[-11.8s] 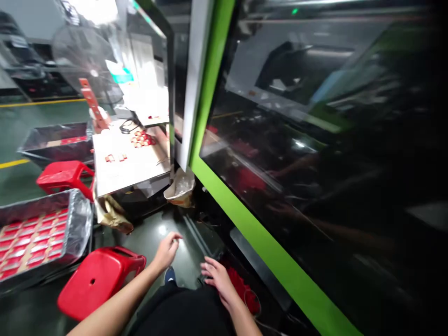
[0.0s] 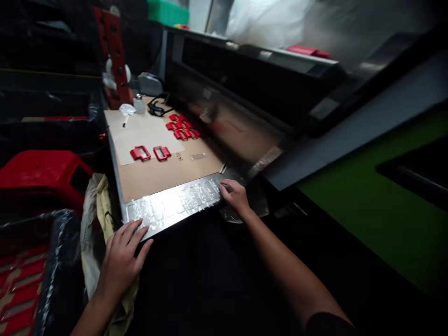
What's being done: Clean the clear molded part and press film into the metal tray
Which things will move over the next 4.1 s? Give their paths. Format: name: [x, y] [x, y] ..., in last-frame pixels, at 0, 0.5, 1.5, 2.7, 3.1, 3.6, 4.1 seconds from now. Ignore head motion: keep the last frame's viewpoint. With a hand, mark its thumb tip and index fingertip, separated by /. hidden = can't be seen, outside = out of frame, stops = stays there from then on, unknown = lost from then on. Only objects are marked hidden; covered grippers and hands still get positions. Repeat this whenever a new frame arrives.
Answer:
metal tweezers: [223, 170] [226, 166] [241, 191] [172, 209] [165, 215] [168, 214] [188, 206]
clear film strip: [175, 203] [186, 196] stops
left hand: [149, 238]/[151, 225] [177, 222]/[180, 210] [223, 187]/[222, 180] [147, 225]/[147, 210] [149, 225]/[151, 209] stops
right hand: [223, 184]/[220, 183] [228, 173]/[227, 166] [244, 191]/[241, 185] [181, 209]/[170, 208] [174, 214]/[162, 211] [180, 210]/[168, 211] [201, 204]/[189, 204]

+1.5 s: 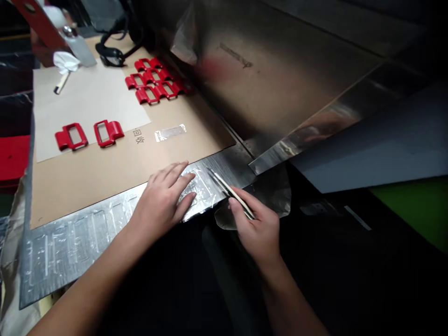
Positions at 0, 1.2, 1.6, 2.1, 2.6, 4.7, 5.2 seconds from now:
metal tweezers: [231, 194] [82, 248] [76, 254] [87, 248] [127, 229] [232, 164] [233, 155]
left hand: [190, 195]/[193, 180] [52, 268]/[55, 242] [59, 265]/[65, 239] stops
right hand: [233, 200]/[231, 186] [83, 258]/[60, 258] [76, 263]/[55, 258] [91, 253]/[79, 250] [137, 234]/[120, 232] [251, 161]/[233, 166] [248, 168]/[243, 166]

